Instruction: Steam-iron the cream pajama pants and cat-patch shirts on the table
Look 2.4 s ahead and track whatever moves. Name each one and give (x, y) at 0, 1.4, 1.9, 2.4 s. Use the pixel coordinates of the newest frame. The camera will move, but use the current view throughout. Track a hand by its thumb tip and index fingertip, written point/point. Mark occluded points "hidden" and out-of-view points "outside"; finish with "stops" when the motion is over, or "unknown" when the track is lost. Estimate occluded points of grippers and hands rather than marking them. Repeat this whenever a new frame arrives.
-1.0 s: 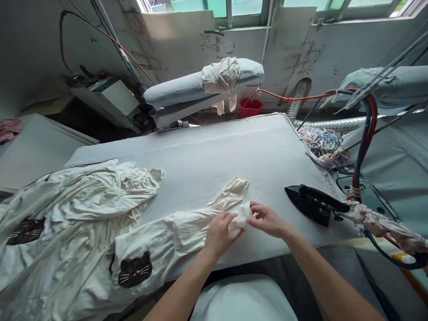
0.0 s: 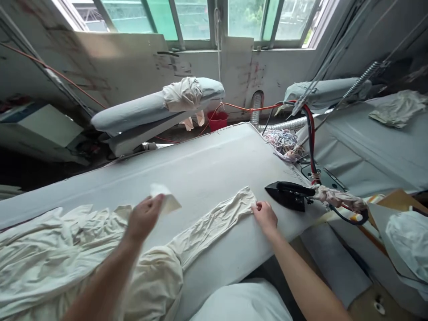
cream button-up shirt with cat patch: (160, 272) outside outside hidden
left hand: (179, 190)/(178, 202) outside/(112, 309) unknown

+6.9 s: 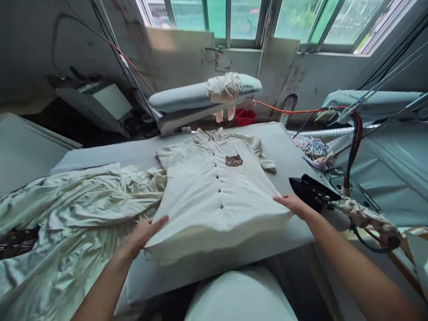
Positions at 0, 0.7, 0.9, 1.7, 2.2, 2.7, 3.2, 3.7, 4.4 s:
cream button-up shirt with cat patch: (217, 187) (219, 195) (219, 189) (221, 191) (218, 195) (220, 197) (218, 198) (213, 196) (204, 206)
black steam iron: (310, 192) (310, 192) (310, 192) (311, 194) (266, 241) (245, 254) (210, 269) (176, 259) (209, 172)
left hand: (169, 218)/(161, 226) (203, 283)/(200, 290) (208, 223)/(208, 214) (226, 235)/(225, 235) (230, 238)/(230, 239) (198, 253)/(202, 249) (154, 259)/(157, 259) (150, 249)/(154, 249) (152, 258)/(158, 265)
right hand: (273, 198)/(278, 203) (280, 273)/(280, 269) (243, 230)/(240, 214) (304, 184)/(306, 185) (253, 245)/(257, 240) (224, 250)/(231, 248) (183, 269)/(192, 267) (141, 290)/(157, 278) (189, 165)/(194, 169)

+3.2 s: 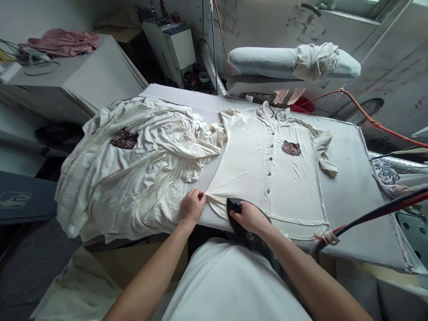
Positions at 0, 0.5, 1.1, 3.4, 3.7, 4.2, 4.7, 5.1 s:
cream button-up shirt with cat patch: (269, 171) (266, 166) (253, 172) (259, 215) (253, 207) (262, 193) (272, 199) (270, 198)
black steam iron: (247, 223) (219, 202) (263, 144) (375, 212) stops
left hand: (204, 193)/(204, 194) (203, 184)/(203, 185) (203, 192)/(202, 199) (207, 210)/(209, 204) (221, 175)/(222, 170) (248, 153)/(246, 155) (283, 163)/(275, 165) (281, 160)/(274, 163)
right hand: (231, 211)/(236, 214) (197, 209)/(206, 207) (252, 130)/(255, 135) unknown

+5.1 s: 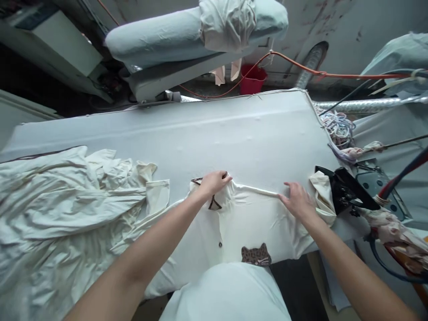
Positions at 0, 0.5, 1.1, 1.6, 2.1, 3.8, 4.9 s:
cream button-up shirt with cat patch: (227, 234) (220, 245) (219, 249) (219, 243) (206, 243) (218, 242) (218, 242)
black steam iron: (340, 191) (340, 191) (340, 191) (340, 191) (340, 191) hidden (242, 220)
left hand: (229, 177)/(224, 182) (190, 203)/(187, 204) (196, 212)/(196, 212) (194, 210)/(200, 202) (180, 201)/(177, 205) (216, 244)/(220, 229) (230, 180)/(235, 160)
right hand: (278, 192)/(281, 187) (234, 192)/(236, 195) (235, 198)/(237, 201) (236, 197)/(230, 191) (180, 202)/(188, 209) unknown

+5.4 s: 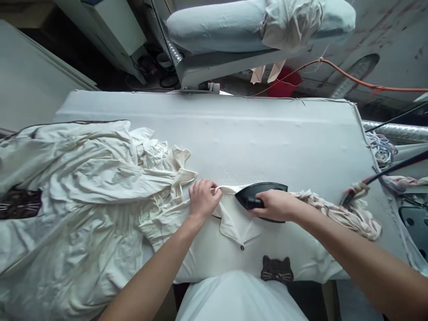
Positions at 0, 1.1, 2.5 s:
cream button-up shirt with cat patch: (237, 245) (215, 241) (238, 240)
black steam iron: (262, 202) (242, 232) (269, 182)
left hand: (216, 191)/(215, 191) (215, 191)/(217, 193) (220, 180)/(220, 180)
right hand: (249, 209)/(260, 208) (224, 240)/(232, 246) (261, 171)/(269, 182)

